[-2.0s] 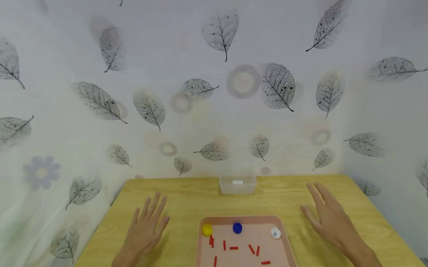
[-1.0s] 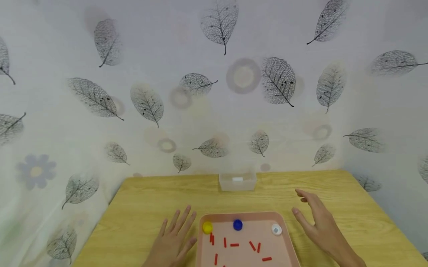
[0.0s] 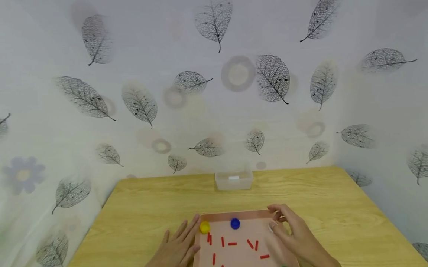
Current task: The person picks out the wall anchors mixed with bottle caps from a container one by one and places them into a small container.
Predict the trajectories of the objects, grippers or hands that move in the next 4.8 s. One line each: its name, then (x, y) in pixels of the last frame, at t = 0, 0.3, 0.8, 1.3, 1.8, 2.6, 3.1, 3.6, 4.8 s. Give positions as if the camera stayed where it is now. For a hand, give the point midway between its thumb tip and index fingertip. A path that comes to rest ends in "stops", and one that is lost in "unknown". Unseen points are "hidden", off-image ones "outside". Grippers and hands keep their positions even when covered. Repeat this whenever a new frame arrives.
red wall anchor: (265, 257) (265, 257) (265, 257) (265, 257) (264, 258) (261, 251) (261, 232) (260, 217) (250, 182)
right hand: (267, 216) (264, 224) (261, 243) (263, 244) (264, 250) (263, 245) (265, 236) (263, 221) (253, 185)

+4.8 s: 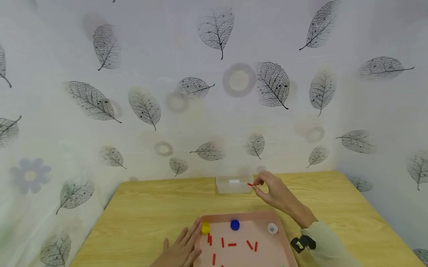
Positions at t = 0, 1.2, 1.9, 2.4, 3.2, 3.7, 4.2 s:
red wall anchor: (251, 185) (233, 172) (232, 174) (231, 180) (231, 175) stops
right hand: (253, 187) (235, 173) (233, 175) (233, 176) (238, 176) (246, 189) (257, 205)

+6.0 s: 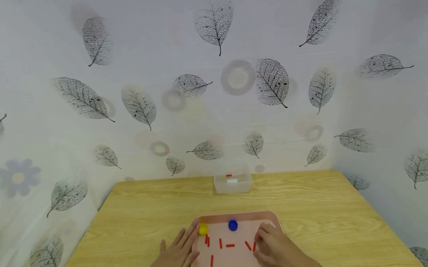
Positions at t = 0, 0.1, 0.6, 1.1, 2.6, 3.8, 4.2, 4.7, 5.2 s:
red wall anchor: (254, 247) (255, 247) (255, 247) (258, 242) (253, 202) (242, 178) (235, 174) stops
right hand: (254, 249) (255, 249) (254, 251) (257, 246) (253, 207) (242, 180) (235, 175) (231, 176) (230, 177)

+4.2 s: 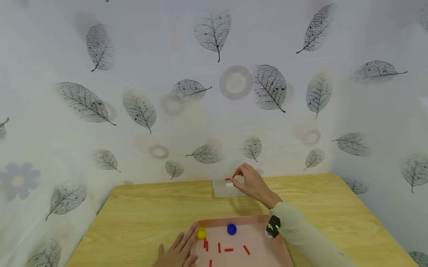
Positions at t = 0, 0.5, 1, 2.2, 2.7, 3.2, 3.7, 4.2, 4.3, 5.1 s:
right hand: (233, 178) (230, 179) (229, 180) (236, 182) (243, 191) (250, 205) (248, 221) (245, 237) (246, 241) (248, 253)

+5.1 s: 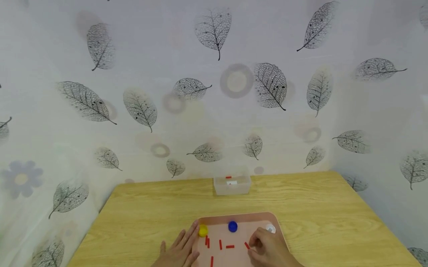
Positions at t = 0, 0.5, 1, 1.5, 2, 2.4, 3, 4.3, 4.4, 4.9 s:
red wall anchor: (247, 246) (247, 248) (248, 247) (249, 234) (248, 218) (249, 212) (246, 202) (239, 182) (238, 180) (235, 177)
right hand: (249, 250) (249, 251) (251, 250) (252, 237) (253, 222) (254, 216) (250, 206) (242, 185) (241, 183) (237, 180)

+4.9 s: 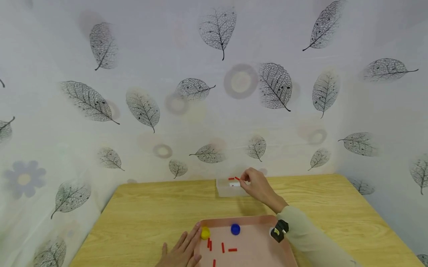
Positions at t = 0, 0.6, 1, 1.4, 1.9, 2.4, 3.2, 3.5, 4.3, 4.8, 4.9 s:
right hand: (241, 182) (238, 181) (238, 182) (237, 181) (239, 180) (241, 185) (245, 203) (246, 210) (238, 236) (237, 246) (238, 247)

